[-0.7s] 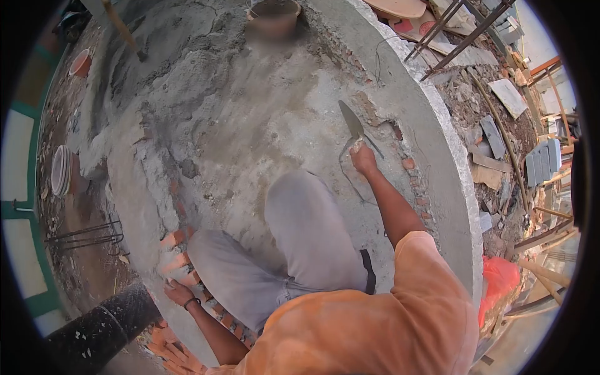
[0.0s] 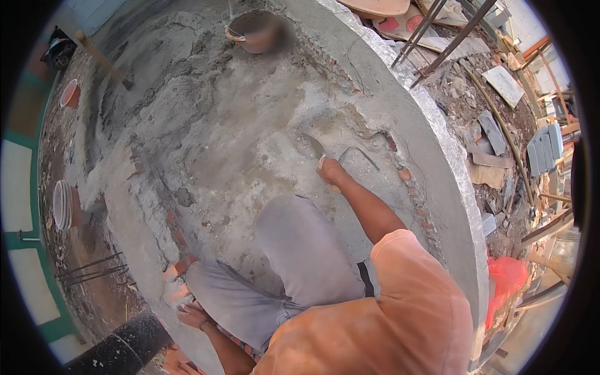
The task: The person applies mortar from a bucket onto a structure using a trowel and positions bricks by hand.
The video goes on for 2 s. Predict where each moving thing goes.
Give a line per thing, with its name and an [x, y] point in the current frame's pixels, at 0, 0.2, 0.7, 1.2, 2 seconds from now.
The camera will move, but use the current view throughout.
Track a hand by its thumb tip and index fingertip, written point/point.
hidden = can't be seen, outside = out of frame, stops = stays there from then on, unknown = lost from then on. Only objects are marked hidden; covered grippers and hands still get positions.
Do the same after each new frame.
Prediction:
metal masonry trowel: [314, 148] [332, 120] [340, 128] [324, 143] [332, 131]
left hand: [181, 304]/[176, 308] [176, 303]/[171, 309] [177, 299]/[171, 303] [177, 300]/[169, 306] [167, 279]/[158, 285]
right hand: [321, 165]/[327, 160] [325, 149]/[332, 147] [329, 155]/[339, 153] [326, 168]/[332, 168] [328, 160]/[337, 158]

